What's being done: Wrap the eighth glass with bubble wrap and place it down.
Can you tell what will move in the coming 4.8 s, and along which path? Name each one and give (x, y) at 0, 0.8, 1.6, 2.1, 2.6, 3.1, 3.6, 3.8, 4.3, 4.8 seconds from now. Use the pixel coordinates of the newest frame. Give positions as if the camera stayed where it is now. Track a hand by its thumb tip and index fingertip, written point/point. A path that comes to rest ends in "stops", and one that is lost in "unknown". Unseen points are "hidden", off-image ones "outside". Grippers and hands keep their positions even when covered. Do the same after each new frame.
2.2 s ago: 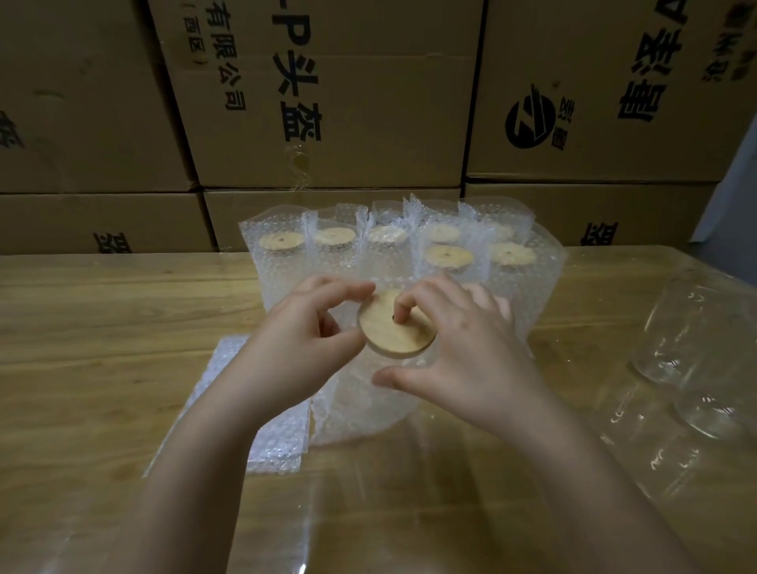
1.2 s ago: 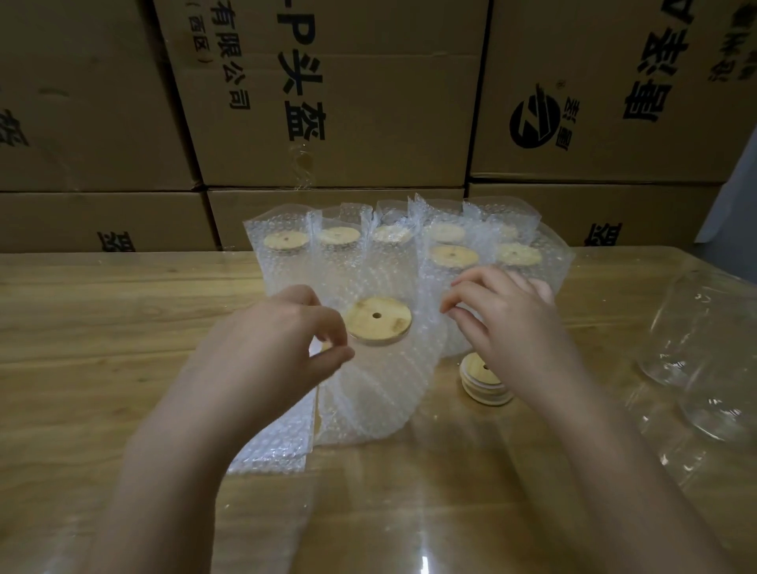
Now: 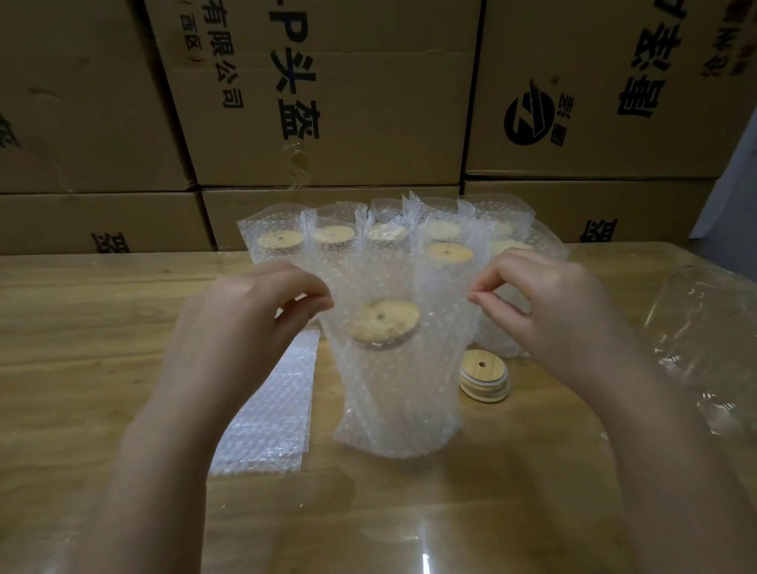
wooden-lidded glass in bubble wrap: (394, 373) (390, 383) (395, 380) (389, 365) (390, 367) (375, 357) (369, 303) (384, 299) stops
left hand: (327, 301)/(328, 301) (368, 336)/(368, 341) (349, 325)/(345, 325) (316, 302)/(314, 306) (360, 404)/(346, 294) (391, 380)/(378, 327) (397, 300)/(361, 278) (410, 297)/(374, 274) (409, 299)/(378, 267) (390, 336)/(333, 291)
right hand: (471, 295)/(476, 301) (373, 359)/(393, 333) (461, 331)/(453, 338) (462, 298)/(453, 301) (449, 300)/(438, 299) (445, 320)/(444, 310) (414, 376)/(402, 371) stops

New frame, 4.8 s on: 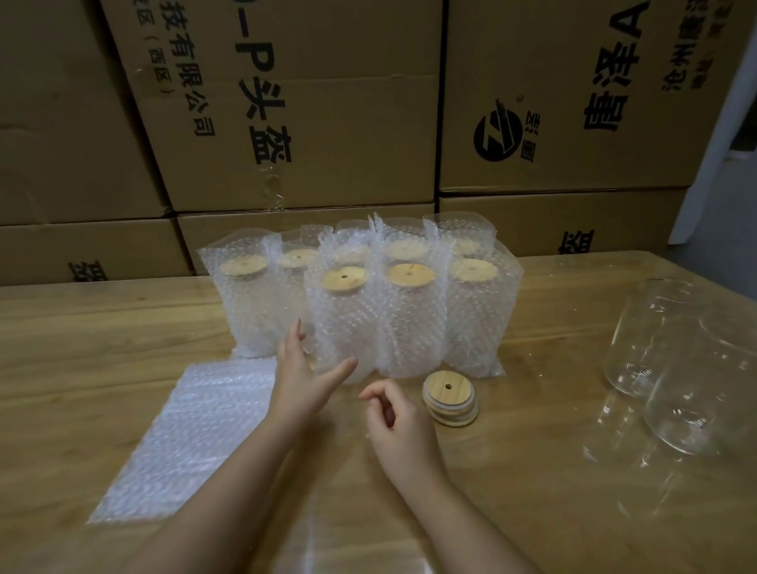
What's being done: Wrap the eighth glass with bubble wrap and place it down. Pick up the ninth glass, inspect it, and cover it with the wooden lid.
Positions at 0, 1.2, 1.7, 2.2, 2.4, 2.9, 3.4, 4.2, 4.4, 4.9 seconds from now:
clear drinking glass: (703, 385) (703, 385) (703, 385) (653, 376) (543, 362) (366, 401) (359, 398) (371, 429) (360, 414) (356, 416)
left hand: (356, 360)/(299, 315) (339, 392)/(336, 384) (339, 438)/(337, 456) (333, 438)/(335, 458) (327, 429)/(343, 442) (309, 394)/(321, 392) (299, 390)/(299, 374) (312, 414)/(318, 387) (293, 401)/(304, 384) (305, 400)/(298, 375)
right hand: (372, 403)/(360, 399) (375, 404)/(362, 401) (508, 361)/(495, 352) (656, 374)/(658, 374) (564, 342)/(567, 339) (406, 411)/(408, 392) (404, 417)/(411, 377) (421, 408)/(418, 370) (412, 414)/(412, 369) (404, 406)/(387, 421)

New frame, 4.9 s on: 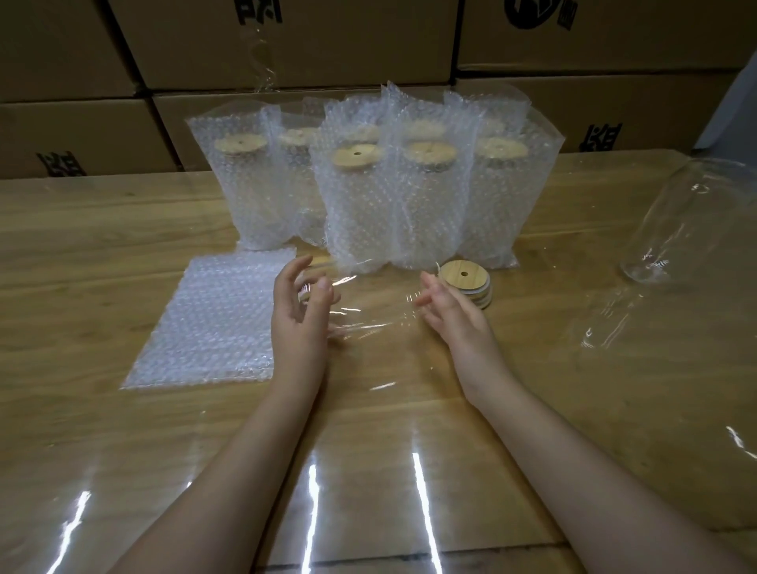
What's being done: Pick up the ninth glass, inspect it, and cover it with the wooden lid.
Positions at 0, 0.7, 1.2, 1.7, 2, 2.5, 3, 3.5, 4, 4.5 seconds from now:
clear drinking glass: (370, 302) (372, 300) (380, 302) (391, 318) (377, 337) (390, 318) (394, 309) (425, 299) (416, 304) (378, 303)
left hand: (324, 279)/(314, 254) (308, 280)/(321, 267) (357, 300)/(332, 260) (349, 300)/(350, 266) (320, 287)/(351, 291) (364, 306)/(367, 272) (327, 282)/(354, 282) (364, 299)/(387, 271) (422, 324)/(428, 272) (348, 282)/(382, 271)
right hand: (424, 286)/(406, 300) (439, 280)/(410, 265) (429, 290)/(436, 261) (452, 281)/(433, 287) (406, 350)/(415, 287) (462, 273)/(430, 293) (400, 326)/(455, 249) (469, 286)/(473, 241) (417, 296)/(460, 245) (368, 348)/(346, 311)

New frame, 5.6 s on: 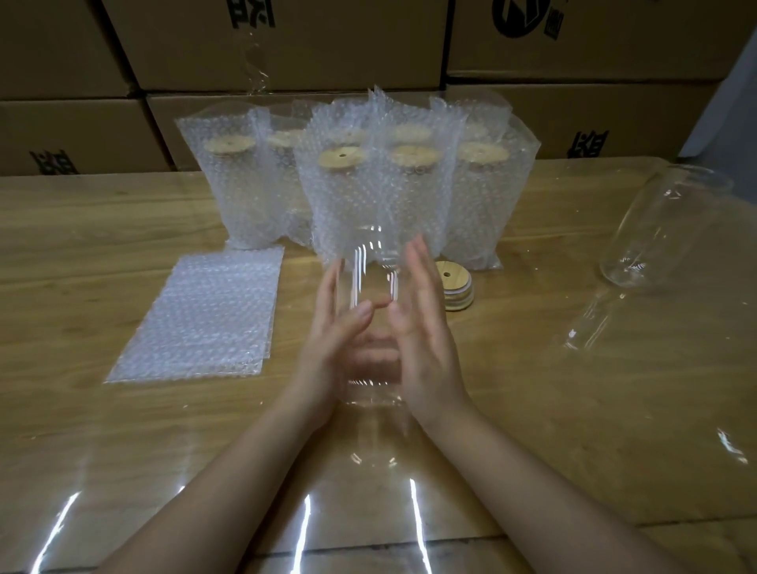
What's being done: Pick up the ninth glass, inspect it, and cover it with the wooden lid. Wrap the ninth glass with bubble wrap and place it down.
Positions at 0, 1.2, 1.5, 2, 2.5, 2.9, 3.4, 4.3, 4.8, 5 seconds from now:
clear drinking glass: (375, 315) (379, 289) (340, 278) (367, 301) (365, 294) (358, 294) (347, 297) (350, 282) stops
round wooden lid: (452, 276) (452, 276) (452, 276) (443, 286) (402, 180) (356, 233) (359, 233) (363, 232) (359, 220) (359, 220)
bubble wrap pouch: (203, 312) (203, 312) (203, 312) (203, 312) (203, 312) (203, 312) (203, 312) (211, 220) (287, 130) (328, 158)
left hand: (377, 308)/(346, 254) (411, 338)/(327, 239) (386, 323)/(304, 242) (407, 338)/(352, 247) (404, 347)/(361, 265) (405, 349)/(361, 266) (311, 275)/(302, 262) (179, 162)/(201, 175) (105, 74)/(80, 5) (158, 90)/(178, 80)
right hand: (384, 303)/(397, 245) (393, 285)/(349, 305) (423, 307)/(413, 277) (449, 309)/(443, 285) (422, 186)/(429, 138) (377, 222)/(352, 208) (381, 220)/(358, 215) (323, 226)/(333, 188) (369, 141)/(360, 182) (453, 89)/(416, 158)

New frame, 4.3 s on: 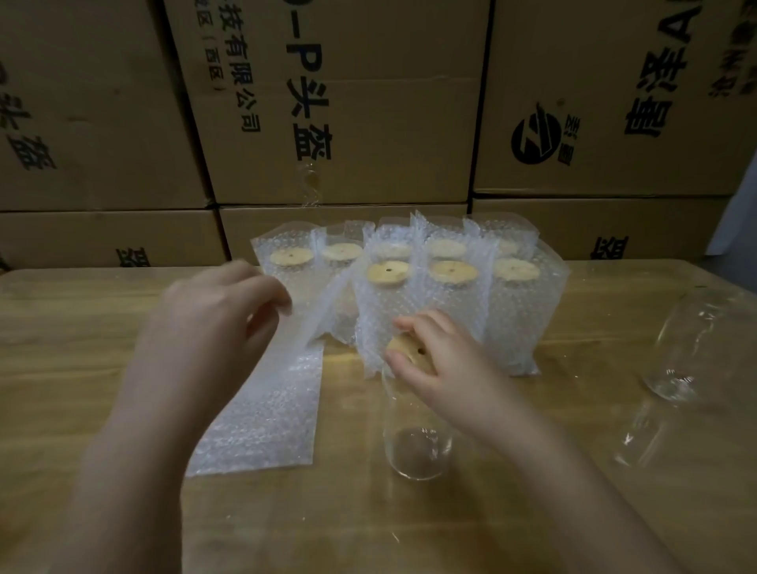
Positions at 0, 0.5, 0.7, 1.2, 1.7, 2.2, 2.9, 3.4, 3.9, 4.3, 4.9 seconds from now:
bubble wrap pouch: (284, 337) (363, 277) (391, 294) (400, 308) (409, 322) (419, 338) (369, 420) (373, 347) (376, 346) (379, 345) (385, 342)
left hand: (270, 296)/(285, 305) (238, 245)/(234, 207) (271, 252)/(278, 235) unknown
right hand: (380, 346)/(386, 308) (436, 296)/(425, 324) (504, 255)/(469, 298) unknown

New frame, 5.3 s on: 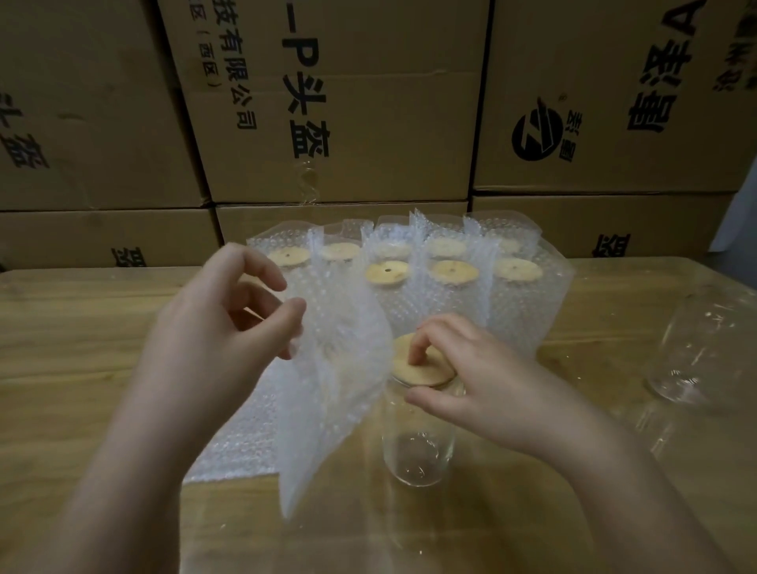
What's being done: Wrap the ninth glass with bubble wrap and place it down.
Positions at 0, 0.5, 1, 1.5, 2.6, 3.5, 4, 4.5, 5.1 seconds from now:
clear drinking glass: (419, 426) (420, 424) (505, 217) (417, 310) (432, 394) (416, 404) (411, 405) (412, 398) (395, 393)
round wooden lid: (422, 359) (423, 360) (633, 216) (510, 268) (439, 332) (417, 342) (410, 343) (422, 349) (397, 347)
bubble wrap pouch: (329, 373) (332, 390) (343, 396) (334, 394) (424, 427) (415, 435) (409, 423) (408, 392) (394, 385)
left hand: (305, 298)/(291, 290) (317, 311)/(323, 317) (340, 316)/(340, 306) (318, 300)/(328, 286) (390, 323)/(394, 302) (441, 403)/(432, 372) (396, 369)/(395, 374) (363, 356)/(358, 358) (345, 325)/(328, 325)
right hand: (395, 394)/(406, 365) (395, 434)/(418, 363) (560, 223)/(622, 206) (459, 304)/(502, 257) (415, 406)/(436, 328) (421, 327)/(411, 319) (448, 298)/(426, 284) (482, 276)/(438, 291) (462, 322)/(452, 329)

